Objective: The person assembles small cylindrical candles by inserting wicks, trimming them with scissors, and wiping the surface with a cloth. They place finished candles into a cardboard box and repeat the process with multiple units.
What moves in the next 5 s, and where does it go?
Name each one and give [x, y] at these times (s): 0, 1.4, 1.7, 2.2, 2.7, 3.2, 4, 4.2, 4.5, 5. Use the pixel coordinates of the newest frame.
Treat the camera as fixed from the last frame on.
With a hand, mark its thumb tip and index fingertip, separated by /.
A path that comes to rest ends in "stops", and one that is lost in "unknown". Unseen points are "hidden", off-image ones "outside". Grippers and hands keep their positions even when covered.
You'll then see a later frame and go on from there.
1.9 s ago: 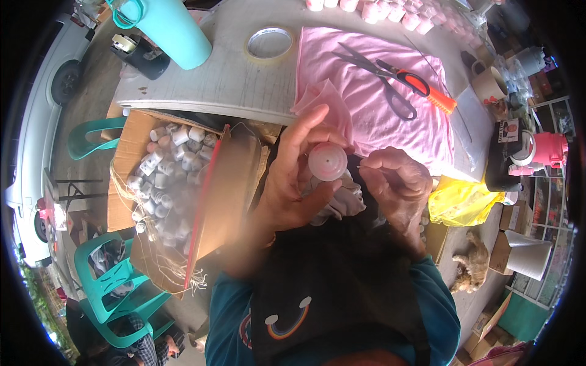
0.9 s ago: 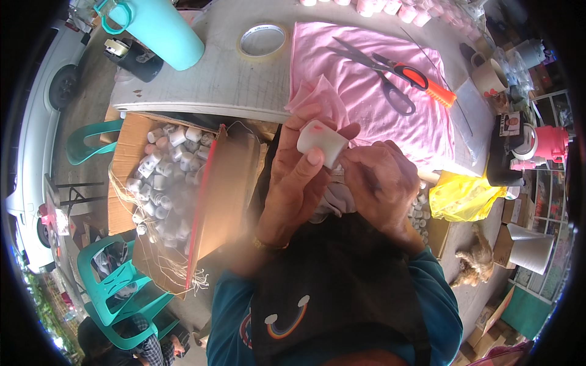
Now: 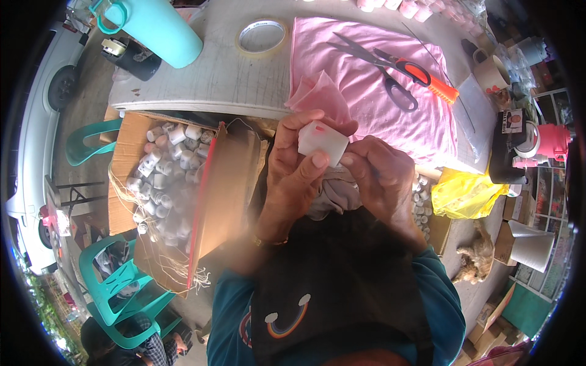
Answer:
small pink-and-white candle: [323, 143] [312, 172] [304, 147] [314, 147] [302, 142] [300, 143] [307, 144] [313, 146] [309, 145] [315, 149]
white wick string: hidden hidden [333, 163] [326, 155] [325, 154] [326, 156] [335, 154] [335, 154] [335, 155] hidden
left hand: [323, 157]/[319, 111] [313, 157]/[317, 137] [282, 137]/[294, 111] [288, 135]/[301, 109] [292, 139]/[282, 106] [297, 145]/[278, 107] [308, 146]/[285, 106] [315, 148]/[294, 108] [310, 147]/[289, 105] [325, 154]/[297, 105]
right hand: [342, 157]/[348, 152] [346, 162]/[350, 156] [336, 164]/[343, 158] [331, 159]/[341, 153] [334, 160]/[334, 148] [332, 164]/[335, 153] [341, 161]/[340, 153] [337, 162]/[339, 156] [336, 160]/[342, 152] [337, 164]/[336, 163]

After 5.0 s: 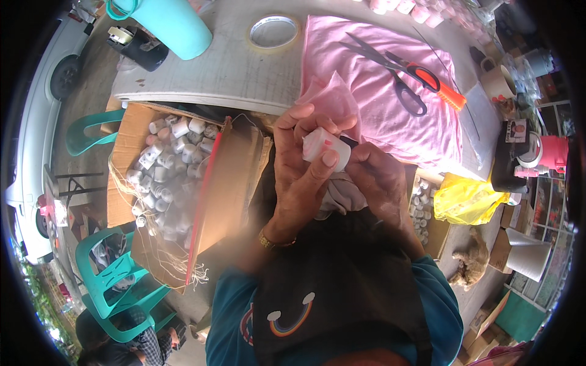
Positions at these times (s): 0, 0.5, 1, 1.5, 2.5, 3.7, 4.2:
small pink-and-white candle: [326, 149] [321, 146] [332, 152] [334, 180] hidden [318, 164] [338, 210]
white wick string: hidden hidden hidden [370, 149] hidden [345, 119] [332, 151]
white wiping cloth: [342, 195] [342, 195] [342, 195] [342, 195] [334, 192] [366, 185] [371, 182]
left hand: [336, 154]/[309, 103] [340, 152]/[308, 100] [335, 160]/[318, 103] [342, 196]/[345, 160] [329, 173]/[323, 162] [317, 142]/[339, 141] [344, 190]/[357, 202]
right hand: [344, 165]/[344, 163] [342, 163]/[345, 157] [350, 161]/[339, 143] [410, 119]/[410, 122] [351, 163]/[351, 158] [360, 186]/[358, 182] [364, 189]/[361, 182]

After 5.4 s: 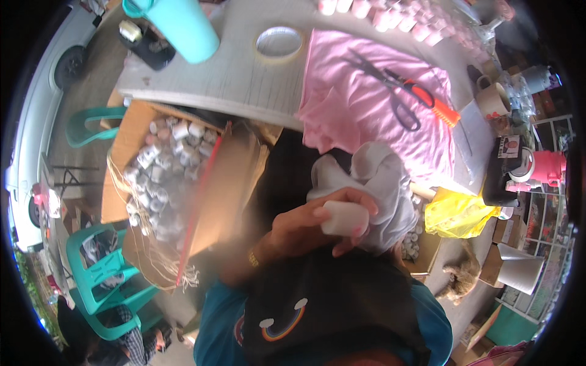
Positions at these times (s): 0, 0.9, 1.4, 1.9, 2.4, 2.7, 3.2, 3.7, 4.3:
small pink-and-white candle: [344, 219] [334, 250] [279, 176] [304, 156] [345, 156] [350, 157] [352, 152] stops
white wiping cloth: [374, 188] [361, 205] [337, 222] stops
black-handled scissors: [389, 86] [389, 86] [389, 86] [395, 85] [446, 130] [440, 129] [423, 154] [463, 180] [450, 130]
left hand: [329, 218]/[371, 207] [322, 257]/[353, 245] [304, 188]/[292, 156] [336, 164]/[316, 137] [366, 157]/[353, 141] [367, 158]/[355, 142] [360, 149]/[350, 139] [356, 147]/[344, 141] [361, 151]/[350, 132]
right hand: [350, 194]/[350, 184] [351, 211]/[351, 198] [411, 149]/[412, 138] [399, 85]/[403, 79] [431, 123]/[425, 109] [424, 119]/[418, 106] [400, 137]/[406, 124] [434, 161]/[437, 143] [442, 120]/[432, 107]

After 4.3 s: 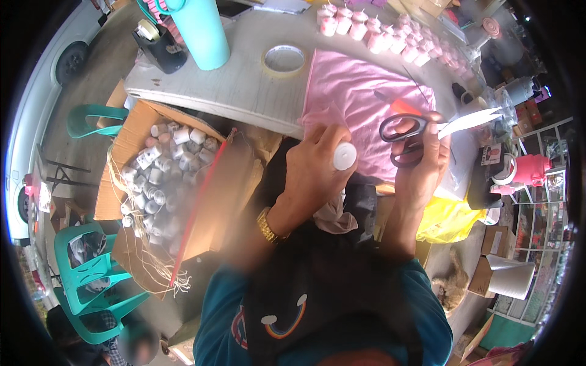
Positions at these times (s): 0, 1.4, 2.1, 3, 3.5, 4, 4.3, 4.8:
small pink-and-white candle: [344, 156] [270, 168] [268, 178] [274, 180] [272, 170] [301, 87] [344, 11] [385, 19]
white wick string: hidden [293, 141] [292, 163] [301, 167] [299, 91] [296, 28] outside outside
black-handled scissors: [432, 133] [345, 198] [330, 204] [332, 210] [362, 193] [372, 106] [376, 113] [376, 113]
left hand: [355, 157]/[346, 139] [263, 159]/[285, 142] [262, 160]/[305, 144] [269, 161]/[316, 145] [270, 155]/[303, 135] [308, 95]/[301, 45] [345, 14]/outside [382, 15]/[380, 6]
right hand: [426, 127]/[418, 117] [345, 242]/[326, 203] [338, 242]/[322, 207] [338, 239]/[323, 212] [363, 213]/[360, 177] [378, 131]/[380, 118] [392, 157]/[393, 141] [409, 179]/[417, 157]

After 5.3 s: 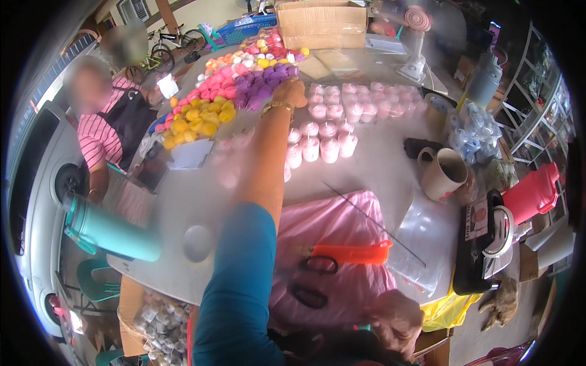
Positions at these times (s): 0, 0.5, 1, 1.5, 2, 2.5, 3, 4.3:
yellow plastic bag: [447, 310] [447, 310] [447, 310] [447, 310] [453, 299] [441, 292] [423, 276] [424, 319]
left hand: [299, 97]/[297, 89] [296, 106]/[295, 101] [295, 101]/[298, 100] [437, 303]/[443, 302] [413, 306]/[426, 302] [392, 329]/[399, 316] [393, 330]/[390, 331] [152, 329]/[153, 326]
right hand: [367, 317]/[368, 308] [371, 308]/[371, 301] [354, 339]/[355, 328] outside/[334, 360] [432, 332]/[429, 324] [409, 316]/[416, 298] [432, 279]/[433, 276] [314, 341]/[304, 337]

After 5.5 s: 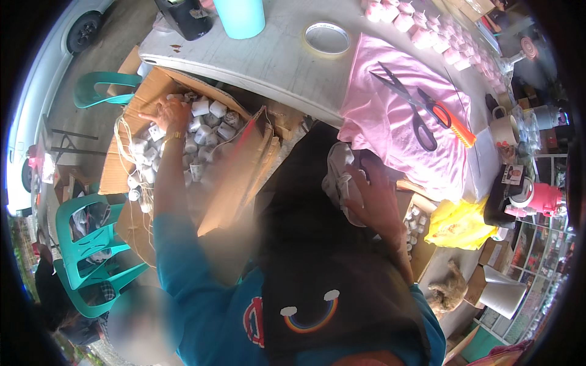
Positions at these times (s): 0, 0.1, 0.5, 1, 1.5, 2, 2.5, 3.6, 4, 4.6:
small pink-and-white candle: hidden [179, 103] [255, 118] [327, 142] [389, 169] [377, 176] [365, 183] [109, 147] hidden hidden
white wiping cloth: [342, 179] [338, 174] [353, 196] [390, 191] [398, 186] [384, 185] [401, 192] [324, 208] stops
white wick string: hidden hidden hidden hidden hidden hidden hidden hidden [226, 138] [254, 133]
left hand: [183, 102]/[171, 101] [184, 100]/[171, 100] [249, 124]/[245, 102] [372, 185]/[374, 156] [392, 193]/[389, 149] [379, 196]/[386, 170] [377, 214]/[393, 172] [98, 134]/[111, 128] [210, 149]/[212, 147] [228, 141]/[229, 140]
right hand: [355, 192]/[355, 169] [348, 196]/[347, 172] [382, 207]/[384, 185] [392, 185]/[408, 152] [417, 163]/[406, 153] [376, 170]/[387, 158] [382, 195]/[399, 161] [273, 170]/[267, 165] [255, 135]/[247, 132] [266, 144]/[255, 139]

